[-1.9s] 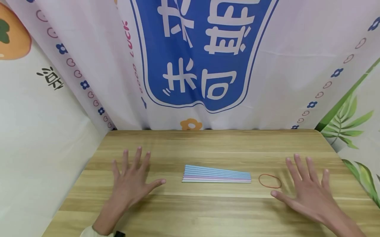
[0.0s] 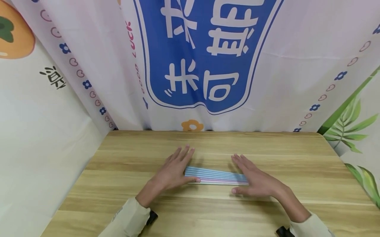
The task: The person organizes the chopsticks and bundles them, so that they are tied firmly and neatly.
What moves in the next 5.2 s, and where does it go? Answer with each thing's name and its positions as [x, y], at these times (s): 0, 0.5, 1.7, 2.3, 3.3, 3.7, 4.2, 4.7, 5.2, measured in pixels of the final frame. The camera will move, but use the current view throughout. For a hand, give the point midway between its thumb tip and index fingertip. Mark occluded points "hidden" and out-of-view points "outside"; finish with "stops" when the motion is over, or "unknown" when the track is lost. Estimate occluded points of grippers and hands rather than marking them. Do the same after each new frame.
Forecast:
left hand: [192, 163] [195, 167] [190, 174] stops
right hand: [226, 172] [224, 173] [228, 177] [228, 178] [228, 180] stops

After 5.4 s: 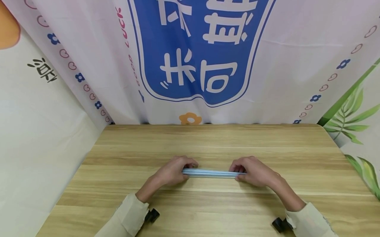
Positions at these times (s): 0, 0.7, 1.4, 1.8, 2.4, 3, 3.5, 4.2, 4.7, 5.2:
bunch of pastel chopsticks: [215, 174] [215, 173] [214, 174] [214, 175] [213, 173] [212, 166] [210, 164] [211, 168] stops
right hand: [227, 176] [226, 176] [227, 177] [227, 179] [227, 178] [223, 169] [221, 166] [217, 169] stops

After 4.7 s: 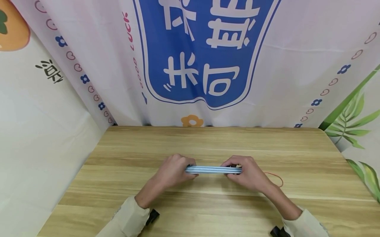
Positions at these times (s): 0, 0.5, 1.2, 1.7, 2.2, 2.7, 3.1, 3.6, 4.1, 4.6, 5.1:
bunch of pastel chopsticks: [212, 170] [212, 170] [211, 169] [211, 162] [212, 165] [211, 161] [212, 162] [214, 160] [214, 163] stops
left hand: [191, 173] [186, 170] [187, 170] [184, 166] [187, 167] [187, 165] [190, 166] stops
right hand: [217, 172] [218, 174] [218, 173] [219, 160] [221, 155] [227, 153] [231, 155] [235, 154] [234, 155] [233, 157] [253, 165]

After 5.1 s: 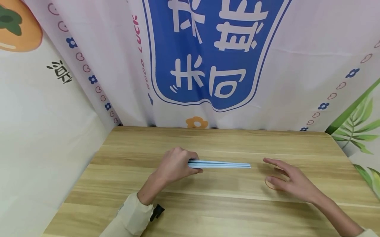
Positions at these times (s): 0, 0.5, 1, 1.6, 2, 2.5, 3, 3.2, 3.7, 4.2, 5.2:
bunch of pastel chopsticks: [217, 165] [217, 165] [217, 166] [217, 167] [219, 169] [224, 167] [223, 160] [223, 157] [220, 151] [219, 149] [216, 148]
red rubber band: [276, 183] [276, 183] [275, 182] [271, 176] [269, 170] [259, 163] [254, 158] [252, 158] [245, 154] [243, 153] [238, 153]
left hand: [195, 169] [195, 169] [195, 170] [196, 170] [197, 172] [201, 172] [204, 165] [204, 163] [200, 159] [198, 156] [195, 157]
right hand: [259, 168] [262, 176] [260, 174] [259, 170] [256, 164] [248, 154] [242, 153] [243, 153] [240, 156] [237, 157] [223, 166]

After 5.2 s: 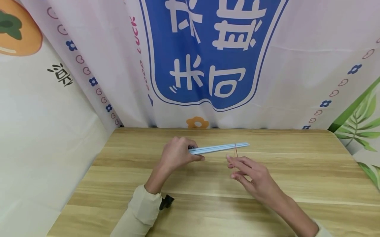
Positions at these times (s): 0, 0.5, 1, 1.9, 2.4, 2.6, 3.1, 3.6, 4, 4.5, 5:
bunch of pastel chopsticks: [216, 148] [216, 142] [220, 145] [221, 152] [222, 155] [222, 155] [223, 154] [223, 150] [223, 149] [220, 144] [217, 142]
red rubber band: [237, 153] [238, 149] [243, 153] [248, 158] [248, 160] [247, 160] [248, 160] [248, 154] [247, 152] [244, 150] [241, 150]
left hand: [195, 157] [196, 151] [199, 150] [199, 157] [198, 159] [199, 159] [200, 158] [200, 155] [200, 154] [199, 151] [197, 149]
right hand: [223, 166] [233, 154] [238, 148] [240, 153] [238, 158] [238, 159] [240, 159] [240, 157] [240, 155] [240, 153] [231, 167]

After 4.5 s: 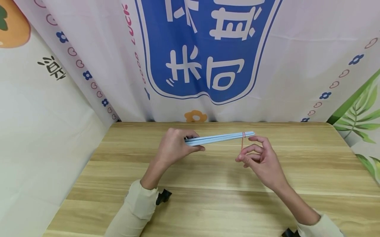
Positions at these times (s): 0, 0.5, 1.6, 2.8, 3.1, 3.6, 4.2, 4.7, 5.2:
bunch of pastel chopsticks: [218, 138] [215, 137] [217, 138] [219, 134] [222, 140] [221, 145] stops
red rubber band: [242, 144] [239, 144] [243, 143] [248, 136] [254, 142] [251, 147] [248, 144] [242, 144] [237, 146]
right hand: [238, 148] [229, 161] [239, 146] [243, 140] [247, 139] [241, 145] [244, 148] [242, 146] [231, 148]

